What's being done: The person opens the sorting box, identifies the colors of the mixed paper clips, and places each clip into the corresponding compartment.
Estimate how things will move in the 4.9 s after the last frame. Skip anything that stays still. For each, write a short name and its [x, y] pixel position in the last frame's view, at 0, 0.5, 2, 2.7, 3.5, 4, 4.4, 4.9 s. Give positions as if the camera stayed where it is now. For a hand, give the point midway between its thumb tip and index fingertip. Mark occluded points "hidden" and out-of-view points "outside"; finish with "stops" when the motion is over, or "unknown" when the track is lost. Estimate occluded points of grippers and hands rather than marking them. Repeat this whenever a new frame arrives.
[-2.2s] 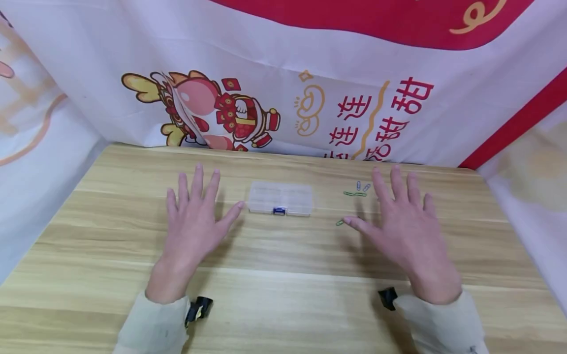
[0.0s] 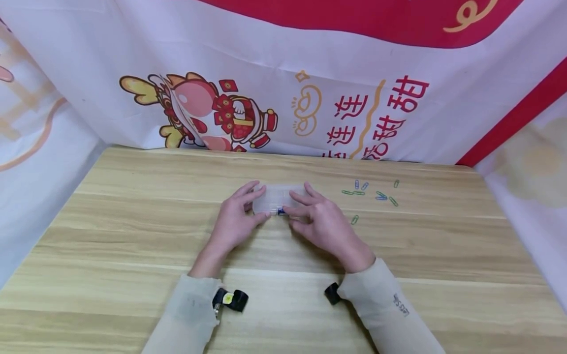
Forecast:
right hand: [282, 216] [281, 217] [299, 201] [299, 201] [311, 179] [308, 179] [308, 179] [322, 183]

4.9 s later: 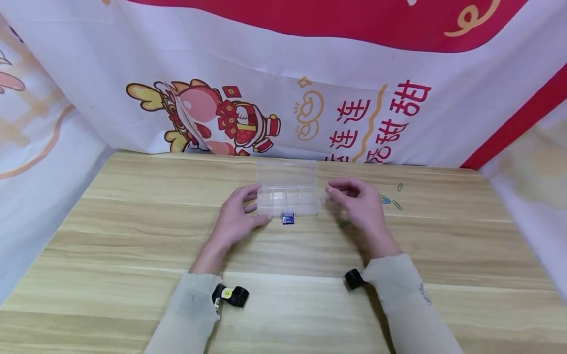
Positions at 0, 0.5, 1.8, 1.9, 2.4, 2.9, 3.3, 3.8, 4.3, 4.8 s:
green paper clip: hidden [359, 222] [357, 222] [357, 222] [356, 221] [359, 215] [360, 211] [370, 202] [357, 202] [326, 202]
right hand: [325, 186] [352, 209] [357, 220] [357, 220] [357, 219] [359, 215] [361, 212] [369, 201] [357, 202] [327, 202]

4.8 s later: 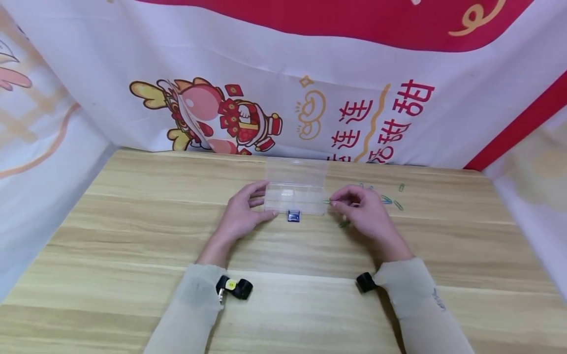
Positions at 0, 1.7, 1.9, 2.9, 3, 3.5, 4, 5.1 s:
green paper clip: [327, 202] [316, 210] stops
green paper clip: [344, 223] [344, 223] [344, 223] [344, 223] [343, 223] [343, 223] [344, 219] [351, 201]
right hand: [328, 202] [322, 202] [326, 202] [342, 220] [343, 221] [344, 223] [346, 220] [351, 203]

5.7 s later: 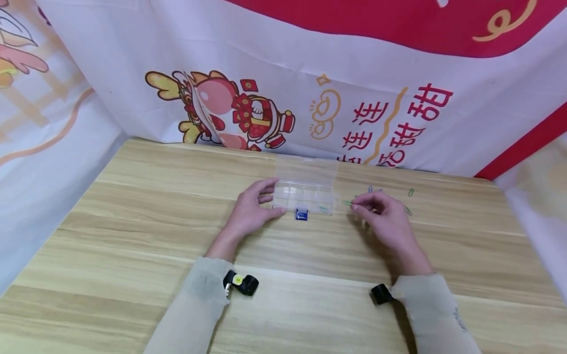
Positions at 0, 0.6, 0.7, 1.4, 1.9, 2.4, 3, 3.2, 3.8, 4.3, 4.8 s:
green paper clip: [347, 203] [330, 201] [330, 201] [324, 206] stops
right hand: [349, 204] [332, 202] [332, 201] [330, 204] [329, 204] [332, 202] [387, 200] [403, 201] [405, 209] stops

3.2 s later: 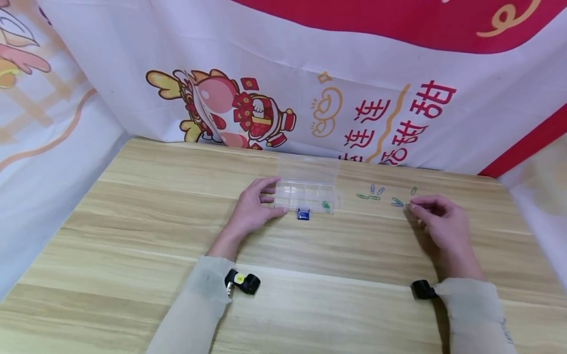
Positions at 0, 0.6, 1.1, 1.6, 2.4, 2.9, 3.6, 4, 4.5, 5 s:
green paper clip: [408, 206] [409, 208] [408, 208] [409, 207] [420, 199] [420, 199] [400, 195] [373, 196] [344, 198] [327, 201]
right hand: [405, 200] [407, 208] [408, 210] [411, 207] [420, 198] [420, 198] [399, 195] [373, 196] [346, 198] [329, 200]

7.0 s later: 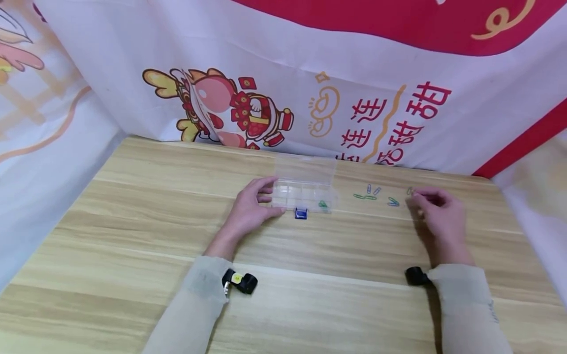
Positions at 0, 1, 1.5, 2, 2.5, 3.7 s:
green paper clip: [409, 190] [409, 191] [410, 192] [416, 186] [399, 185] [338, 200]
right hand: [406, 191] [409, 191] [409, 192] [411, 188] [394, 187] [337, 200]

